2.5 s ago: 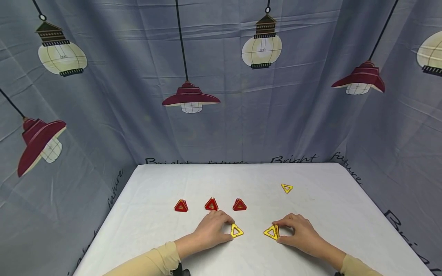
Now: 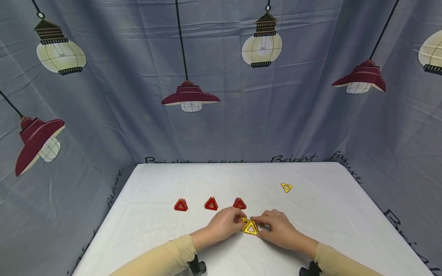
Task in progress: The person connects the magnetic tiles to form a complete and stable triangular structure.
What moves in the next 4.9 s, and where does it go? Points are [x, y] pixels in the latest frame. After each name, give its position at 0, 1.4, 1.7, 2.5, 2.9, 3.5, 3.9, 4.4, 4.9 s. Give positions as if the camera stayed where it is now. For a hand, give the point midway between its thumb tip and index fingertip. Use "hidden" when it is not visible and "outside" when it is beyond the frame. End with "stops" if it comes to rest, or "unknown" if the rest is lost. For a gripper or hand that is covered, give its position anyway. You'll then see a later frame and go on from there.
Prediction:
red and yellow triangular magnetic tile: [245, 222] [248, 223] [248, 222] [249, 223] [248, 226] [250, 232] stops
left hand: [249, 223] [255, 225] [255, 224] [255, 225] [254, 226] [250, 230] stops
right hand: [258, 228] [257, 228] [258, 228] [258, 228] [258, 229] [254, 225] [253, 224] [273, 210] [294, 193]

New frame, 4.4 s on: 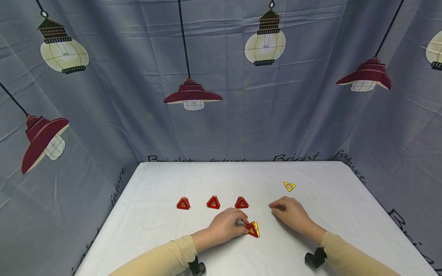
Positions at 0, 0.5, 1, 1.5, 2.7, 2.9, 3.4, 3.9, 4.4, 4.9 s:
red and yellow triangular magnetic tile: [289, 186] [289, 186] [289, 186] [289, 186] [282, 201] [281, 205] [279, 210] [279, 210] [278, 210] [276, 211]
right hand: [276, 209] [297, 192] [297, 188] [296, 188] [287, 204] [286, 207] [284, 212] [282, 212] [280, 213] [278, 215]

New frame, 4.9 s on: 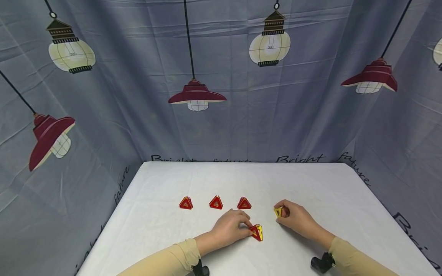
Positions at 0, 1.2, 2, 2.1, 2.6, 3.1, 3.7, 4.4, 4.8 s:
red and yellow triangular magnetic tile: [256, 233] [256, 232] [255, 232] [255, 233] [255, 233] [255, 233] [256, 233] [261, 228] [267, 222]
joined pair of red and yellow triangular tiles: [259, 232] [259, 231] [259, 231] [259, 231] [259, 231] [258, 231] [258, 231] [264, 227] [269, 221]
red and yellow triangular magnetic tile: [278, 212] [271, 223] [268, 227] [267, 228] [263, 231] [261, 231] [261, 231] [267, 227] [272, 221]
left hand: [256, 231] [256, 232] [256, 232] [256, 232] [256, 231] [256, 232] [257, 231] [262, 229] [268, 223]
right hand: [280, 216] [272, 225] [270, 229] [269, 229] [265, 232] [265, 233] [266, 237] [271, 232] [276, 224]

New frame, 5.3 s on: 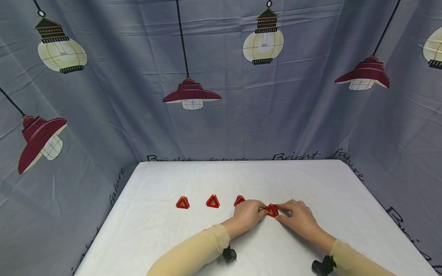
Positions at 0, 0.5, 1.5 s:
red and yellow triangular magnetic tile: [271, 211] [275, 203] [275, 202]
joined pair of red and yellow triangular tiles: [272, 210] [276, 202] [276, 201]
red and yellow triangular magnetic tile: [275, 209] [278, 201] [279, 200]

